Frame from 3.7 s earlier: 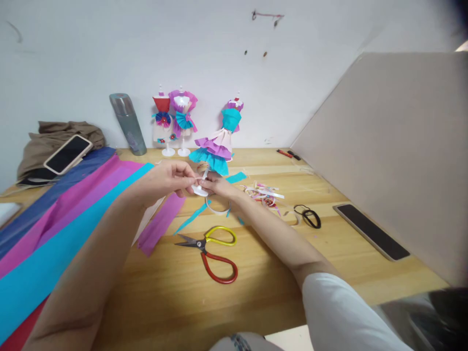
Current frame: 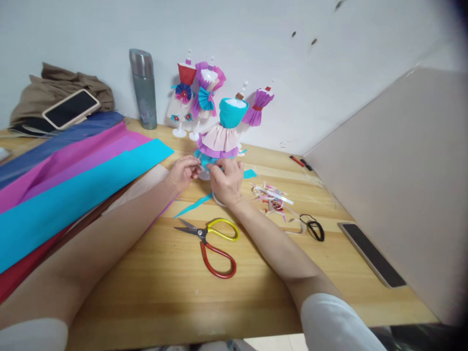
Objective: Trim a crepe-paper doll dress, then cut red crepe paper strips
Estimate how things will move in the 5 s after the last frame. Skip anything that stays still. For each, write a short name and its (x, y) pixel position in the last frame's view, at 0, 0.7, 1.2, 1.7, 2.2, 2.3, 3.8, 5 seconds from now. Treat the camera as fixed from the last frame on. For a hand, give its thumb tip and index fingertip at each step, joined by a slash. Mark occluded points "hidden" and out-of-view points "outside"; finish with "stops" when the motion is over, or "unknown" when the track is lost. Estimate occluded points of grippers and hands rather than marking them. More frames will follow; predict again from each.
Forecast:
left hand: (199, 162)/(197, 162) (209, 163)/(203, 166) (209, 160)/(202, 166) (206, 160)/(204, 167) (205, 162)/(203, 166) (208, 162)/(202, 167) (201, 170)/(199, 165) (206, 152)/(205, 164)
right hand: (210, 165)/(206, 166) (217, 158)/(217, 162) (219, 156)/(219, 160) (218, 157)/(218, 161) (208, 171)/(205, 160) (208, 173)/(204, 158) (204, 178)/(200, 180) (215, 159)/(214, 162)

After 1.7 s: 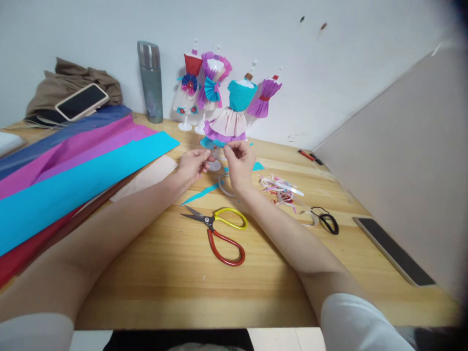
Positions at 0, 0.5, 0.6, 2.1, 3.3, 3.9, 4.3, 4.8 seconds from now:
thin strip of white tape: (216, 152) hidden hidden (209, 160) (214, 151) (214, 155) (214, 158) (213, 161)
left hand: (212, 149)/(210, 156) (211, 152)/(209, 155) (214, 152)/(208, 156) (207, 159)/(205, 154) (212, 140)/(211, 152) (206, 140)/(208, 152) (212, 143)/(207, 153) (214, 145)/(208, 154)
right hand: (225, 145)/(224, 149) (214, 160)/(211, 150) (214, 163)/(210, 149) (210, 167)/(206, 170) (221, 147)/(220, 150) (215, 155)/(210, 153) (212, 158)/(208, 158) (216, 158)/(217, 166)

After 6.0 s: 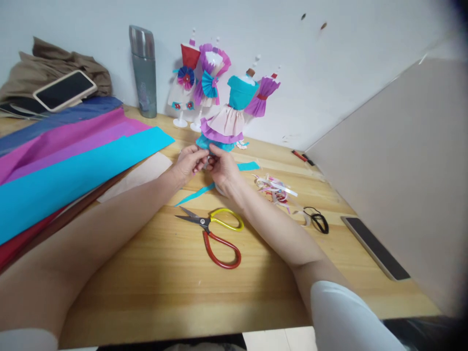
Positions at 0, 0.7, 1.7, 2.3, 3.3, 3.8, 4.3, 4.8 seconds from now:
left hand: (208, 152)/(203, 159) (201, 151)/(206, 153) (197, 146)/(200, 153) (205, 151)/(201, 154) (211, 144)/(205, 146) unknown
right hand: (204, 143)/(213, 150) (205, 139)/(212, 153) (203, 144)/(210, 151) (204, 147)/(210, 154) (203, 155)/(210, 156) (207, 160)/(210, 161) unknown

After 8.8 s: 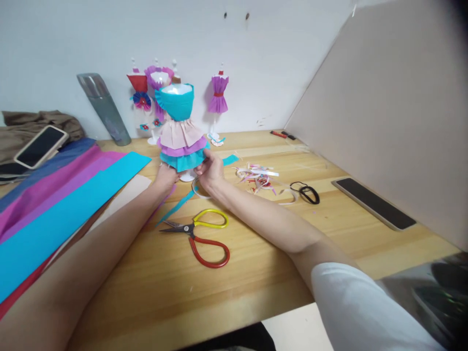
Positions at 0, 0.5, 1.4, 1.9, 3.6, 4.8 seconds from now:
mini mannequin in teal, pink and purple tiered dress: (181, 134) (156, 93) (168, 94) (172, 92) hidden (177, 136)
scissors with red and yellow handles: (195, 232) (195, 232) (195, 232) (195, 232) (195, 232) (199, 197)
left hand: (193, 166)/(179, 167) (185, 145)/(183, 148) (193, 148)/(191, 150) (192, 148)/(187, 150) unknown
right hand: (202, 146)/(205, 158) (205, 129)/(213, 113) (200, 134)/(193, 137) (209, 124)/(205, 128) (204, 192)/(210, 194) (187, 208)/(188, 205)

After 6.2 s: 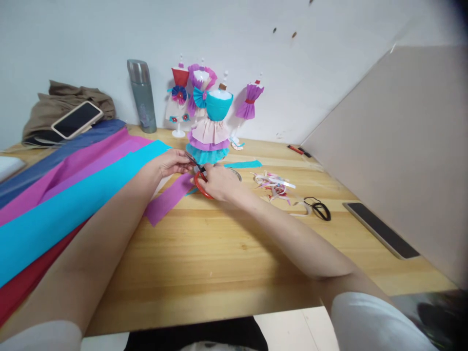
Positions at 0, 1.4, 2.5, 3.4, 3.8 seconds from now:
scissors with red and yellow handles: (203, 176) (203, 175) (215, 210) stops
small teal crepe paper scrap: hidden hidden hidden (214, 174) (230, 158)
left hand: (192, 162)/(192, 161) (193, 164)/(194, 163) (186, 151)/(186, 150) (212, 158)/(209, 158) (226, 165)/(227, 170)
right hand: (195, 176)/(203, 173) (195, 178)/(204, 171) (203, 164)/(204, 167) (209, 187)/(213, 196) (230, 166)/(228, 161)

